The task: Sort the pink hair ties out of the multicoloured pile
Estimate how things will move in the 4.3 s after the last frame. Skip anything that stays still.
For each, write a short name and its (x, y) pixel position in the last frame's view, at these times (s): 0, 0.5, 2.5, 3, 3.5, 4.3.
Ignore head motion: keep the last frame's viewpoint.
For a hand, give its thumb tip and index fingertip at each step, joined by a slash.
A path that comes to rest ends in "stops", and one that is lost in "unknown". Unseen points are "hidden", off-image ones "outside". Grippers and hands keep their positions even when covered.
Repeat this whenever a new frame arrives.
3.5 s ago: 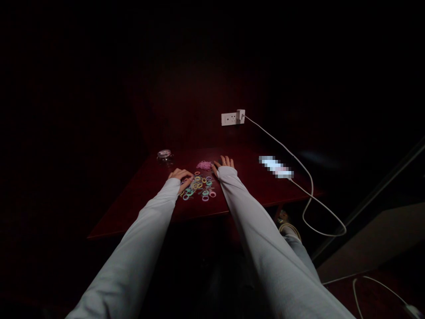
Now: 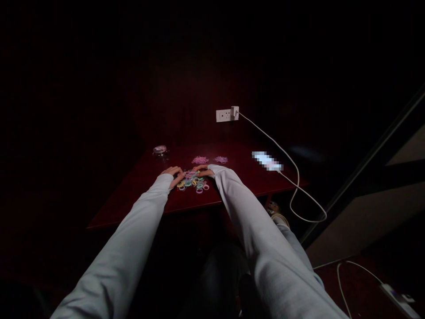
left hand: (184, 172)/(181, 178) (185, 175)/(183, 179) (185, 169)/(180, 175) (182, 165)/(177, 172) (184, 166)/(179, 173) (183, 160)/(181, 172)
right hand: (193, 177)/(192, 173) (193, 173)/(194, 172) (186, 170)/(189, 172) (185, 160)/(188, 166) (182, 163)/(182, 166) (181, 166)/(185, 168)

